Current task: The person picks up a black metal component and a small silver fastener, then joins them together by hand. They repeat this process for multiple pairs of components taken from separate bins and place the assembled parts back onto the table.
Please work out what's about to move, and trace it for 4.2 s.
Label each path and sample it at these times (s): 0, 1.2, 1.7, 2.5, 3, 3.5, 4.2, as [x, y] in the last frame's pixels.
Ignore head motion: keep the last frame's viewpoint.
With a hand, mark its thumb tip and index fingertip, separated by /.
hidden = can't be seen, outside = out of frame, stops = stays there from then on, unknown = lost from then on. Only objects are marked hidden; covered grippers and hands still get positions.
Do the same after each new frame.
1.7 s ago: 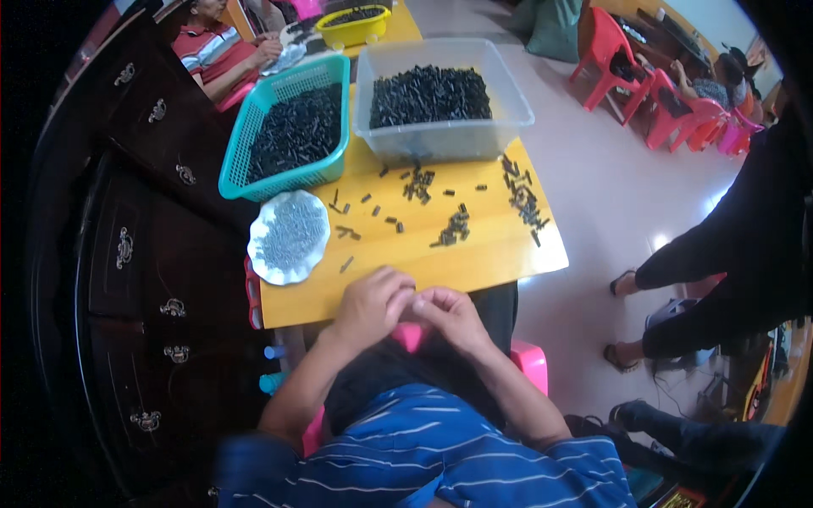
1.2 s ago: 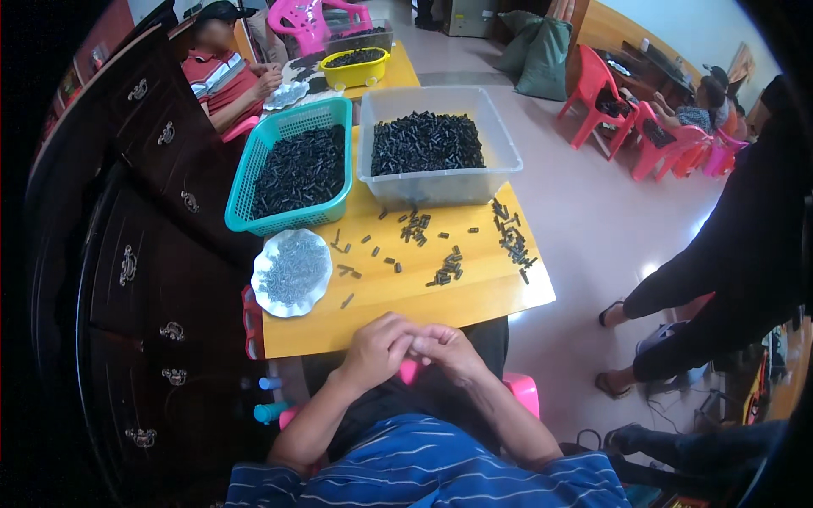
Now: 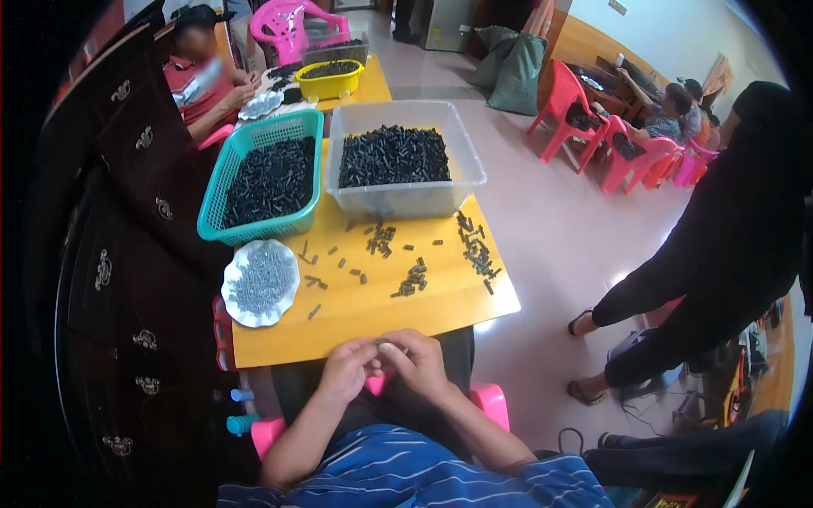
left hand: [370, 343]/[380, 338] [374, 348]/[381, 344] [366, 330]/[367, 330] [372, 336]/[375, 334] [373, 345]/[374, 340] [372, 343]/[373, 334] [311, 287]/[309, 279]

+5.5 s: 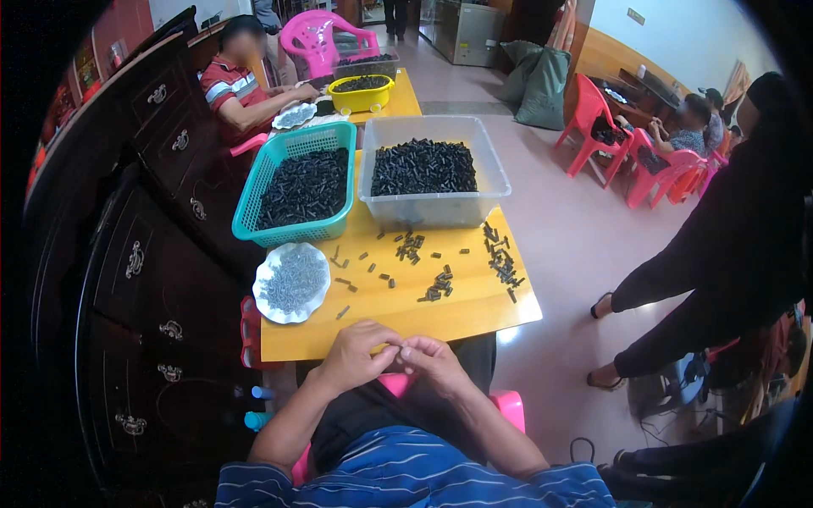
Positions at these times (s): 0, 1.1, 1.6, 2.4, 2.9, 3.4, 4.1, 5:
left hand: [393, 346]/[396, 339] [389, 347]/[392, 335] [390, 343]/[394, 332] [400, 348]/[409, 324] [409, 345]/[412, 322] [413, 348]/[415, 329] [414, 351]/[417, 332] [321, 227]/[319, 194]
right hand: [405, 347]/[399, 347] [404, 348]/[398, 346] [406, 349]/[399, 346] [412, 346]/[404, 343] [415, 336]/[405, 338] [421, 335]/[407, 338] [422, 338]/[405, 340] [407, 341]/[397, 352]

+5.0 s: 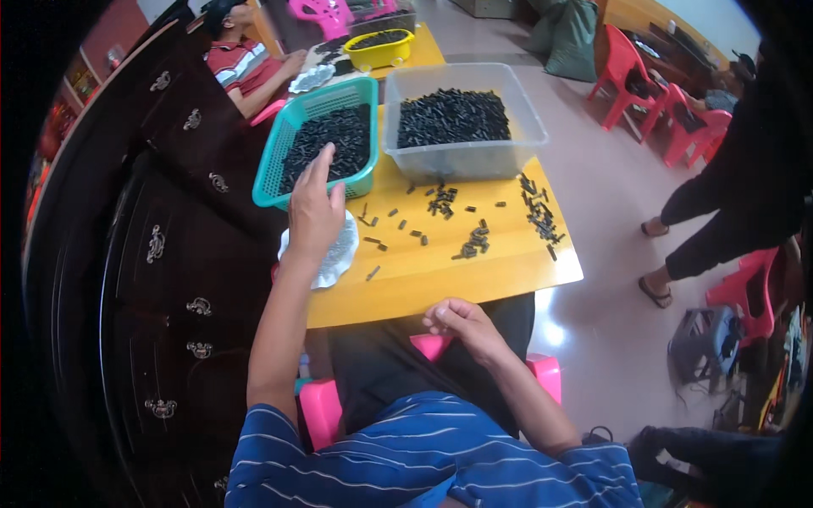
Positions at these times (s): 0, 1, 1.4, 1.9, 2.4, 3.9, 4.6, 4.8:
left hand: [344, 186]/[339, 151] [461, 260]/[460, 248] [470, 260]/[470, 250] [473, 258]/[470, 254] [476, 267]/[472, 265] [427, 264]/[425, 263] [425, 245]/[424, 236] [428, 240]/[426, 238]
right hand: [441, 303]/[431, 315] [427, 319]/[424, 328] [426, 320]/[423, 329] [426, 320]/[424, 327] [430, 318]/[425, 325] [463, 284]/[461, 284] stops

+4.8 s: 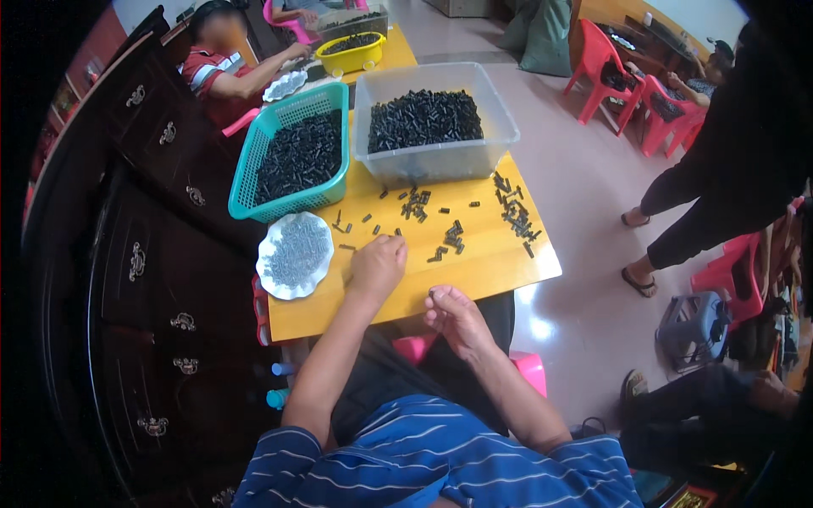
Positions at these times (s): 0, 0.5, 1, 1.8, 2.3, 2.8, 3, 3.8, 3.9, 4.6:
small black metal component: [432, 291] [429, 292] [430, 294] [421, 306] [421, 301] [419, 302] [421, 302] [415, 302] [413, 303] [410, 315]
left hand: [403, 244]/[401, 242] [407, 245]/[405, 242] [410, 257]/[406, 257] [414, 306]/[412, 299] [412, 298]/[410, 294] [414, 301]/[412, 300] [415, 302]/[415, 295] [403, 292]/[406, 283] [406, 295]/[408, 281] [403, 307]/[403, 294]
right hand: [438, 289]/[435, 289] [438, 290]/[435, 289] [438, 289]/[433, 290] [426, 298]/[420, 307] [427, 295]/[422, 301] [428, 296]/[423, 299] [428, 296]/[423, 299] [426, 299]/[419, 295] [424, 300]/[418, 297] [417, 310]/[413, 307]

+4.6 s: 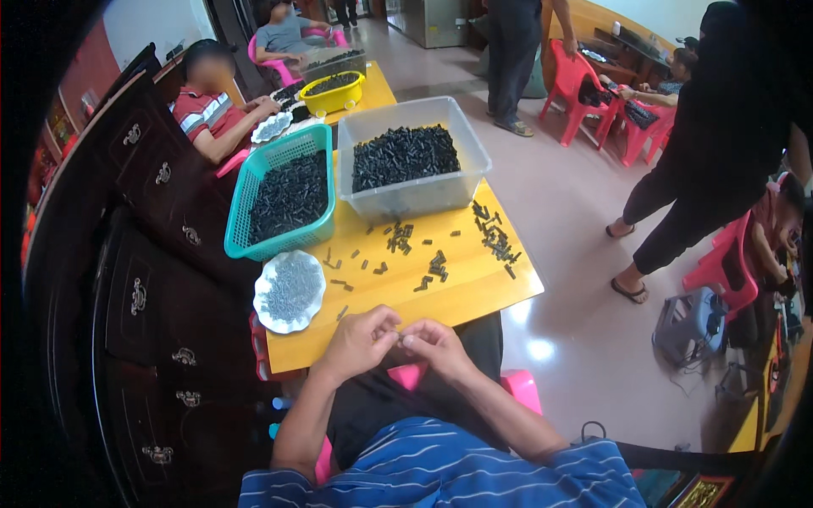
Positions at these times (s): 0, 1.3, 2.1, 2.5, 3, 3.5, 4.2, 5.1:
small black metal component: [401, 338] [397, 336] [403, 329] [407, 322] hidden hidden hidden hidden
left hand: [394, 330]/[394, 319] [389, 331]/[391, 319] [398, 320]/[399, 315] [402, 332]/[408, 312] [407, 327]/[411, 312] [413, 327]/[417, 308] stops
right hand: [408, 333]/[404, 331] [401, 335]/[400, 332] [407, 328]/[401, 325] [412, 323]/[406, 320] [415, 318]/[406, 321] stops

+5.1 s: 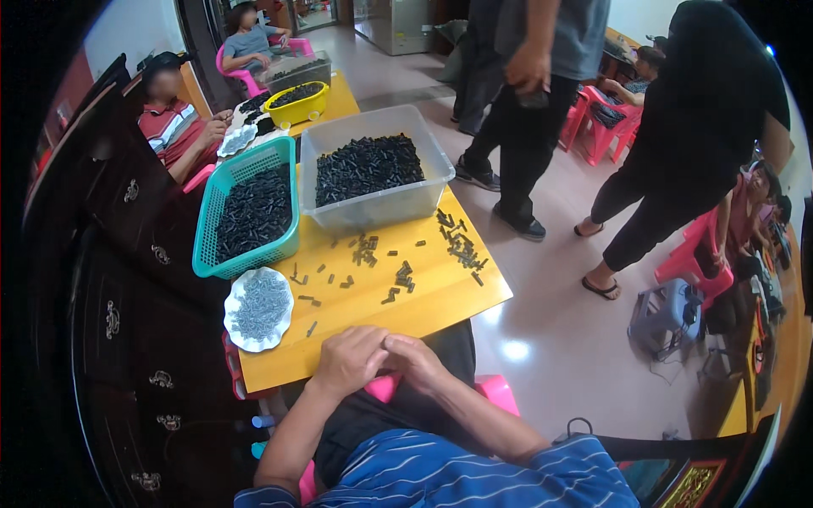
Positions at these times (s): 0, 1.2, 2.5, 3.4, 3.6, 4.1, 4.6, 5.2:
left hand: [384, 346]/[385, 332] [384, 343]/[384, 326] [317, 288]/[312, 266] [384, 300]/[379, 298] [370, 303]/[367, 300] [369, 301]/[369, 296] [375, 303]/[374, 299] [375, 304]/[372, 299]
right hand: [388, 337]/[374, 347] [398, 337]/[377, 334] [374, 353]/[366, 360] [375, 357]/[369, 362] [389, 338]/[382, 343] [421, 283]/[428, 275] [423, 287]/[429, 281] [418, 293]/[417, 283]

